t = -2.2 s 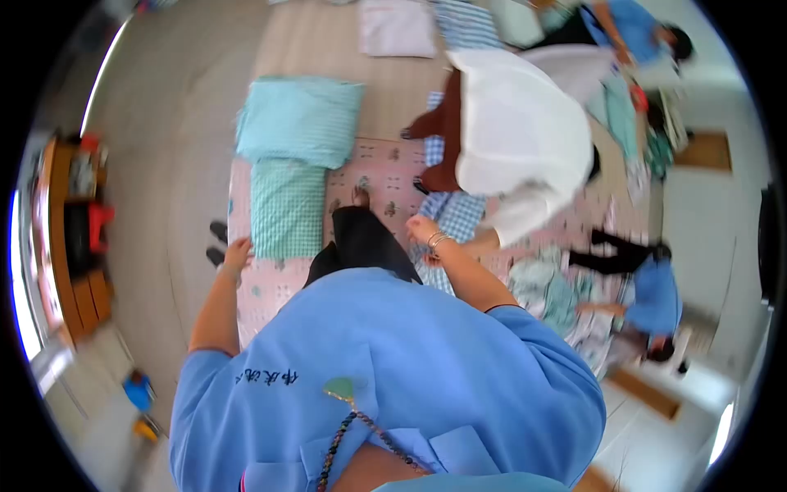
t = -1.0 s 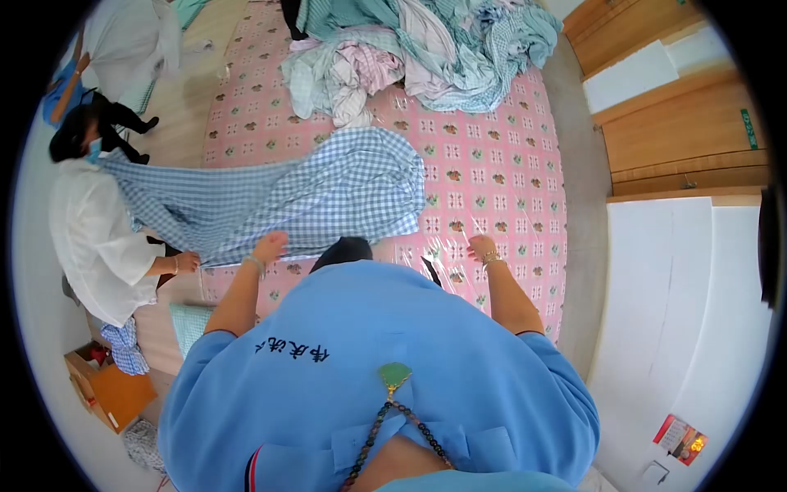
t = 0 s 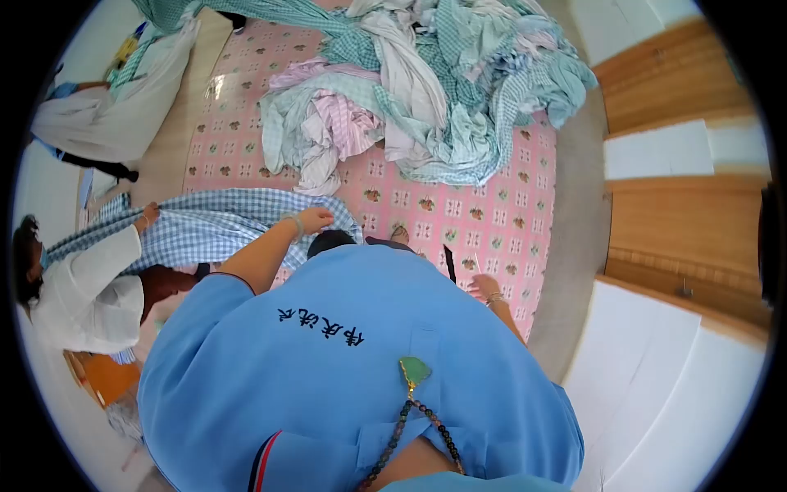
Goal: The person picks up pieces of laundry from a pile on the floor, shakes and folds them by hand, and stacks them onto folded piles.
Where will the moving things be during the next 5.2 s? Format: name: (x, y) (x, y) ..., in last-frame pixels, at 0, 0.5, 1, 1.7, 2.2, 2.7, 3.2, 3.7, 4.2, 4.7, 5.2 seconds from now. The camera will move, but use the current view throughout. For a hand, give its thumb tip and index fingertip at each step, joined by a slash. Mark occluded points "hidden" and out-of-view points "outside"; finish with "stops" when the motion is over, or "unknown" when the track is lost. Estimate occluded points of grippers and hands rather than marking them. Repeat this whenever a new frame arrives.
green and white checked sheet: hidden (433, 57) (433, 57) (426, 52) (435, 52) (465, 17) (529, 111) (501, 181) (379, 305) (425, 360) (470, 384)
left hand: (333, 213)/(334, 213) (330, 174)/(330, 177) (340, 94)/(341, 102) (404, 119)/(394, 116) (395, 118)/(388, 116) (433, 20)/(444, 40) (534, 142)/(538, 137) (484, 266)/(492, 233) (315, 365)/(304, 349) (425, 344)/(435, 343) (492, 432)/(494, 424)
right hand: (475, 275)/(470, 278) (479, 155)/(477, 158) (443, 64)/(444, 67) (422, 42)/(418, 39) (443, 62)/(447, 61) (456, 35)/(460, 37) (543, 172)/(537, 173) (542, 164)/(522, 172) (431, 235)/(419, 237) (455, 444)/(457, 437) (520, 369)/(511, 363)

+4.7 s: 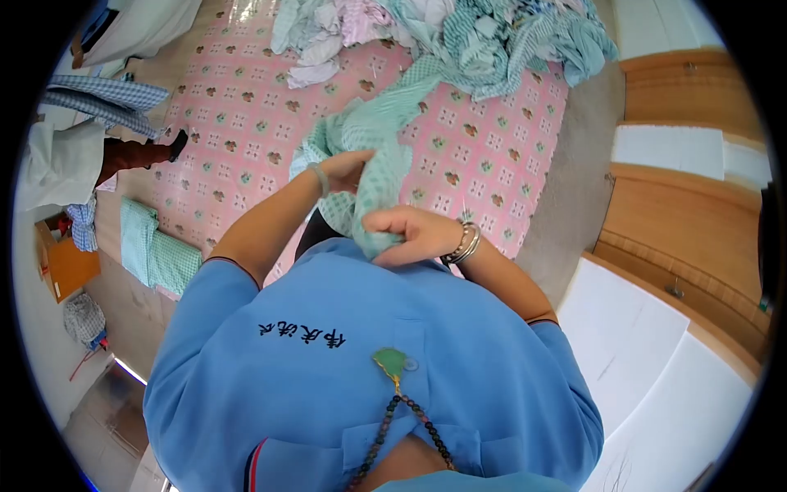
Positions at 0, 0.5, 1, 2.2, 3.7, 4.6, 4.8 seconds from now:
green and white checked sheet: (369, 154) (447, 264) (346, 292) (264, 354) (443, 446) (283, 488) (270, 479)
left hand: (376, 151)/(390, 166) (449, 303)/(454, 297) (299, 303)/(302, 292) (261, 366)/(270, 351) (143, 247)/(133, 234) (87, 370)/(74, 361) (137, 371)/(136, 371)
right hand: (381, 263)/(386, 249) (497, 254)/(486, 249) (352, 283)/(346, 273) (251, 373)/(248, 365) (524, 485)/(536, 486) outside outside/(509, 491)

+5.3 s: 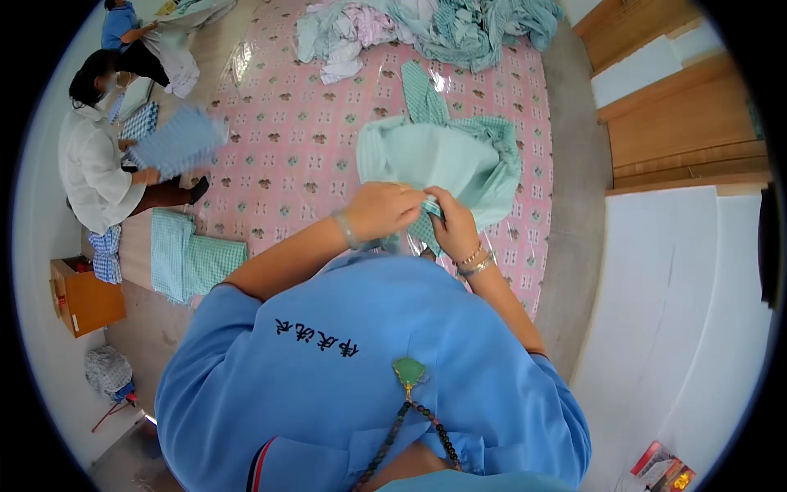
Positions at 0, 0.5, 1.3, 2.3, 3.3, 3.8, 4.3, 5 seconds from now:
green and white checked sheet: (439, 162) (422, 172) (431, 162) (436, 183) (438, 216) (422, 228) (399, 219) (394, 221)
left hand: (412, 213)/(424, 203) (376, 215)/(379, 202) (409, 220)/(410, 207) (412, 225)/(420, 215) (298, 194)/(302, 187) (249, 217)/(258, 216) (256, 179)/(258, 175) (373, 212)/(387, 219)
right hand: (430, 220)/(429, 190) (430, 203)/(428, 192) (413, 222)/(411, 213) (433, 249)/(439, 207) (639, 293)/(640, 281) (580, 282)/(582, 272) (495, 224)/(498, 199) (413, 218)/(406, 203)

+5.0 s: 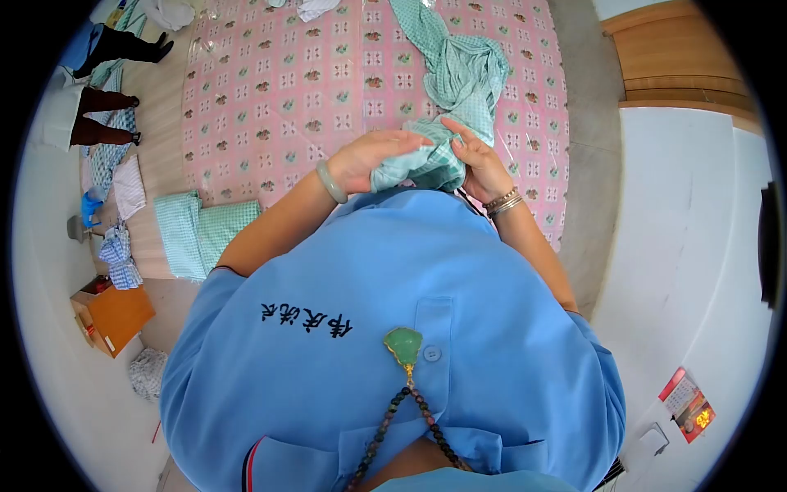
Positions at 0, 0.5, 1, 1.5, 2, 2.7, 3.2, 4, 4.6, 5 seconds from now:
green and white checked sheet: (437, 145) (434, 143) (436, 140) (442, 124) (536, 142) (520, 144) (503, 130) (421, 75) (424, 38) (434, 20)
left hand: (412, 138)/(428, 143) (407, 126)/(417, 125) (407, 143)/(414, 130) (292, 122)/(292, 105) (310, 127)/(309, 125) (427, 61)/(425, 68) unknown
right hand: (458, 139)/(443, 122) (460, 146)/(446, 126) (472, 129)/(464, 125) (699, 136)/(696, 122) (740, 312)/(738, 297) (571, 246)/(565, 244) unknown

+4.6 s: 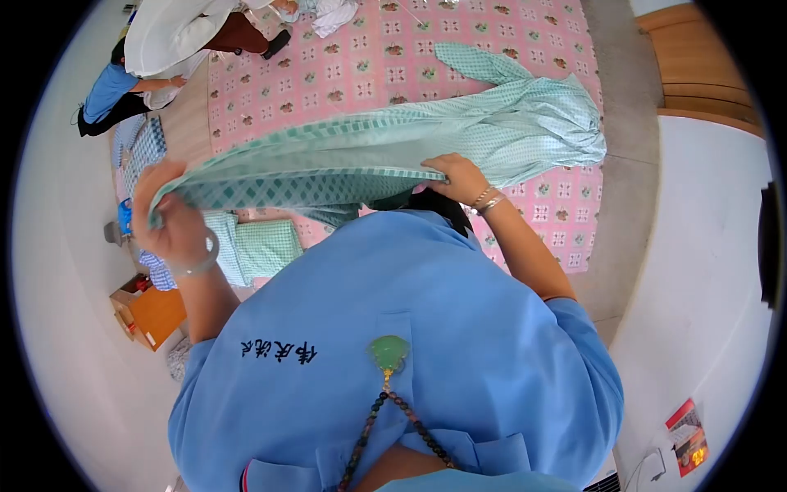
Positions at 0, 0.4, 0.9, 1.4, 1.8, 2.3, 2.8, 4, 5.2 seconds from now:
green and white checked sheet: (406, 145) (420, 110) (415, 108) (416, 115) (402, 106) outside (328, 99) (329, 121) (150, 136)
right hand: (438, 184)/(432, 162) (523, 164)/(518, 160) (507, 109)/(506, 102) (530, 138)/(526, 134) (572, 98)/(575, 100) unknown

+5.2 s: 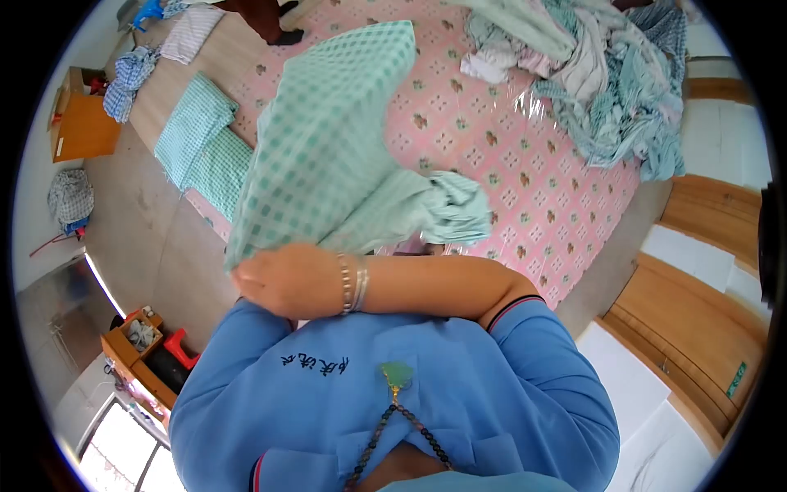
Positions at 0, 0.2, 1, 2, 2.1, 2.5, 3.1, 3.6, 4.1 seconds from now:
green and white checked sheet: (332, 154) (247, 209) (270, 190) (468, 461) (512, 489) (521, 473) (507, 462) (454, 447) outside
left hand: (325, 131)/(350, 125) (274, 111)/(321, 92) (166, 279)/(202, 241) outside outside outside outside outside/(450, 488) outside
right hand: (272, 290)/(251, 281) (292, 236)/(272, 219) (399, 30)/(378, 35) unknown

